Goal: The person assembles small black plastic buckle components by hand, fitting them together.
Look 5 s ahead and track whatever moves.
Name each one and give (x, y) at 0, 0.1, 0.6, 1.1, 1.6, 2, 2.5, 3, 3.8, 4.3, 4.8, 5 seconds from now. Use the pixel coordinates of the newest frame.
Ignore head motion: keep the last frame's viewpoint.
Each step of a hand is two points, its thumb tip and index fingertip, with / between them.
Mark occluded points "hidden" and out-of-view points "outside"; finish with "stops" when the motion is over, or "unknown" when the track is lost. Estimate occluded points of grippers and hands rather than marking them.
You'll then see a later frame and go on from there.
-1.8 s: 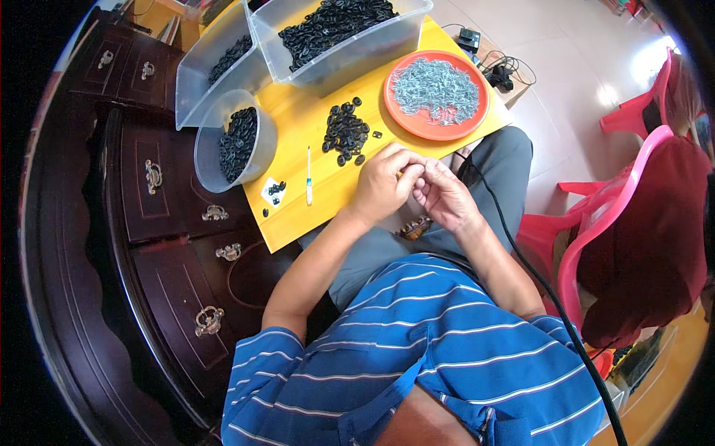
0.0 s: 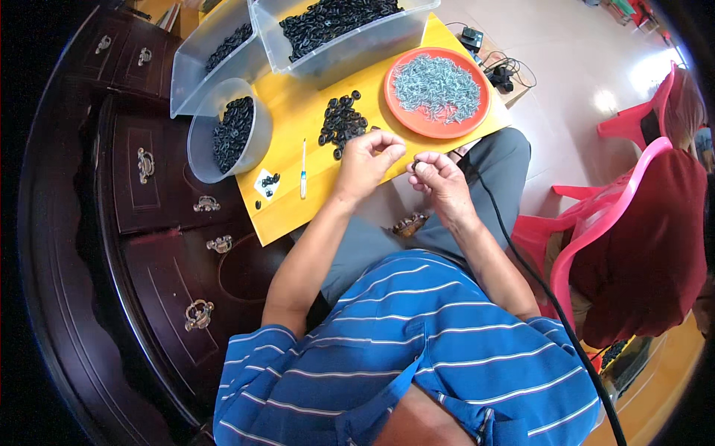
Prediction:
small black buckle insert: (412, 166) (406, 169) (400, 170) (397, 176) (404, 168) (402, 167) (401, 164) (406, 163) (396, 172) (391, 176) stops
black oval buckle shell: (356, 154) (356, 154) (356, 154) (356, 154) (356, 154) (355, 155) (367, 153) (381, 151) (382, 166) (384, 169) stops
left hand: (401, 145)/(403, 143) (397, 155)/(399, 155) (391, 162)/(395, 163) (393, 167)/(394, 166) (353, 153)/(353, 144) (359, 158)/(356, 152) (359, 158)/(356, 158) (379, 149)/(384, 150) (382, 173)/(384, 158) (384, 176)/(387, 161) (385, 180)/(389, 168) (384, 181)/(389, 170)
right hand: (421, 165)/(418, 159) (414, 168)/(411, 161) (406, 170)/(405, 163) (404, 171)/(403, 165) (411, 167)/(411, 160) (409, 167)/(408, 160) (408, 163)/(406, 156) (412, 163)/(411, 157) (402, 171)/(401, 164) (399, 174)/(396, 168) (396, 176)/(395, 169) (395, 177)/(392, 172)

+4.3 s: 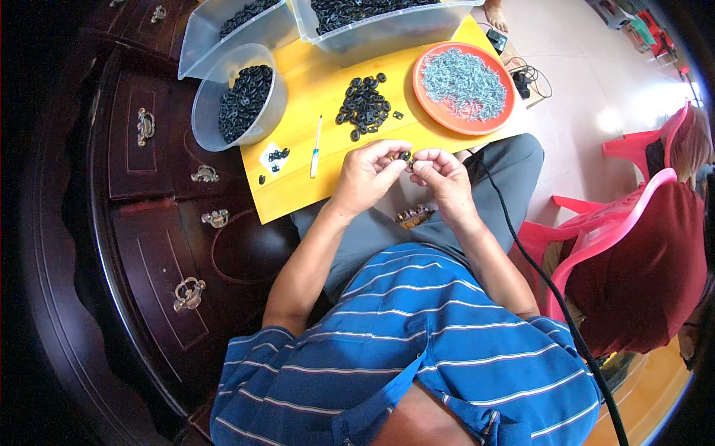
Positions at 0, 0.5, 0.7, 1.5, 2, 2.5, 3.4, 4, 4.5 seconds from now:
left hand: (403, 164)/(408, 149) (404, 168)/(409, 156) (403, 169)/(409, 158) (404, 170)/(405, 154) (403, 168)/(404, 156) (405, 171)/(406, 161) (318, 75)/(318, 59) (401, 117)/(398, 116) (424, 146)/(423, 146)
right hand: (419, 164)/(415, 157) (415, 165)/(414, 158) (414, 166)/(410, 161) (416, 161)/(410, 164) (416, 161)/(409, 164) (415, 163)/(411, 167) (410, 165)/(406, 170) (420, 167)/(415, 169) (432, 155)/(427, 152)

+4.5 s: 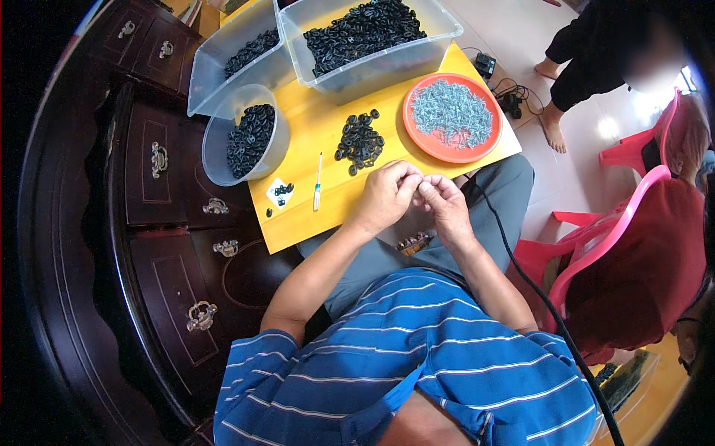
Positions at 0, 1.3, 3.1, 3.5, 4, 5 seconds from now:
left hand: (416, 177)/(415, 177) (455, 139)/(454, 137) (404, 178)/(405, 157) (403, 175)/(405, 155) (401, 176)/(406, 160) (383, 176)/(381, 155)
right hand: (424, 185)/(421, 183) (426, 195)/(421, 187) (413, 186)/(414, 188) (414, 181)/(412, 186) (410, 182)/(413, 185) (399, 185)/(396, 188)

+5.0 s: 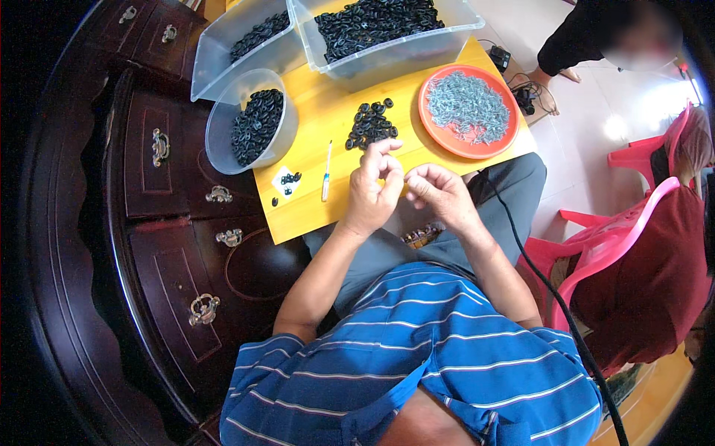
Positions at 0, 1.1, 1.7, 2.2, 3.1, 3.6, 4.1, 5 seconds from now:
small black buckle insert: hidden hidden (412, 175) (405, 182) (407, 184) (413, 178) (422, 174) (429, 168)
black oval buckle shell: (364, 160) (364, 160) (364, 160) (364, 160) (364, 160) (364, 160) (364, 160) (403, 176)
left hand: (397, 168)/(396, 146) (398, 193)/(400, 188) (390, 184)/(391, 185) (397, 184)/(400, 185) (400, 188)/(402, 186) (365, 165)/(359, 158) (384, 167)/(382, 158) (401, 180)/(396, 177)
right hand: (413, 178)/(409, 181) (409, 192)/(406, 198) (414, 175)/(410, 178) (412, 182)/(405, 177) (410, 188)/(408, 184) (418, 178)/(413, 173) (426, 175)/(422, 171) (432, 170)/(427, 166)

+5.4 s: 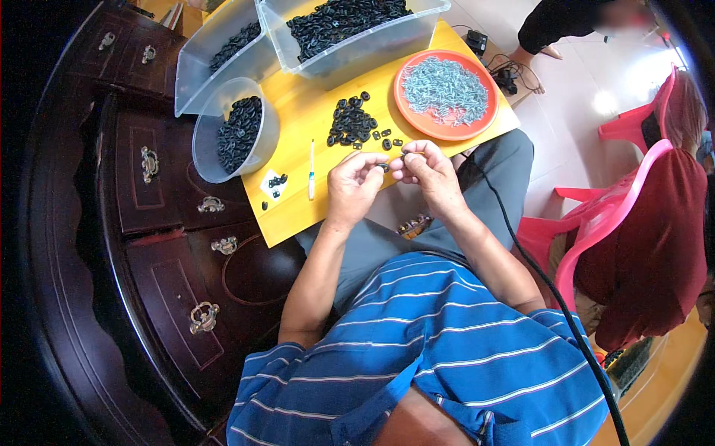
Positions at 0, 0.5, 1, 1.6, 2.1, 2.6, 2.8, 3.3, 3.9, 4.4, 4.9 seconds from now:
small black buckle insert: (406, 153) (398, 157) (392, 164) (388, 168) (386, 170) (387, 167) (384, 169) (385, 172) (383, 170) stops
right hand: (410, 155)/(403, 150) (405, 156)/(399, 151) (399, 163)/(394, 159) (395, 167)/(389, 164) (392, 169)/(387, 166) (393, 166)/(385, 167) (394, 168)/(387, 169) (399, 168)/(391, 168) (395, 168)/(390, 173) stops

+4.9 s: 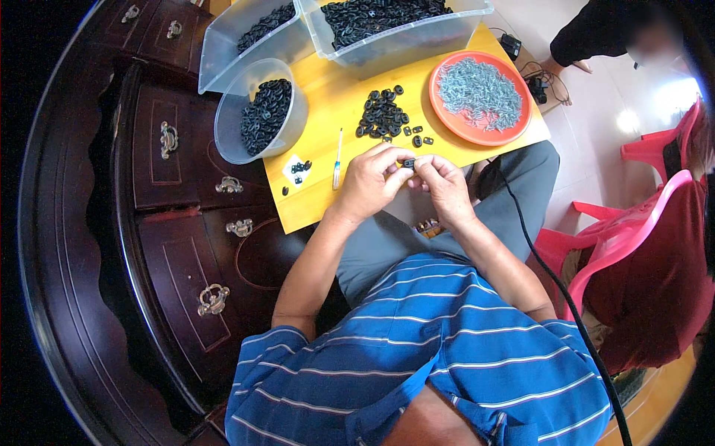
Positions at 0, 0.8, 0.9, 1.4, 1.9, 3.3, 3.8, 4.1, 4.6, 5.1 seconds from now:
small black buckle insert: (409, 164) (380, 155) (337, 119) hidden hidden hidden hidden hidden hidden hidden
black oval buckle shell: (409, 164) (380, 155) (337, 119) hidden hidden hidden hidden hidden hidden hidden
small black buckle insert: (428, 140) (428, 140) (428, 140) (428, 140) hidden (466, 171) (478, 161) (468, 155) hidden hidden
left hand: (408, 172)/(409, 159) (376, 158)/(381, 151) (331, 121)/(339, 115) (365, 126)/(368, 114) (428, 145)/(427, 137) (487, 124)/(481, 121) (477, 116)/(478, 116) (463, 135)/(464, 134) (442, 168)/(443, 167) (426, 168)/(422, 171)
right hand: (419, 163)/(413, 169) (416, 168)/(410, 175) (417, 167)/(411, 174) (430, 159)/(423, 167) (448, 167)/(440, 173) (471, 167)/(469, 169) (481, 162)/(476, 155) (475, 157)/(465, 153) (452, 168)/(445, 170) (436, 170)/(435, 173)

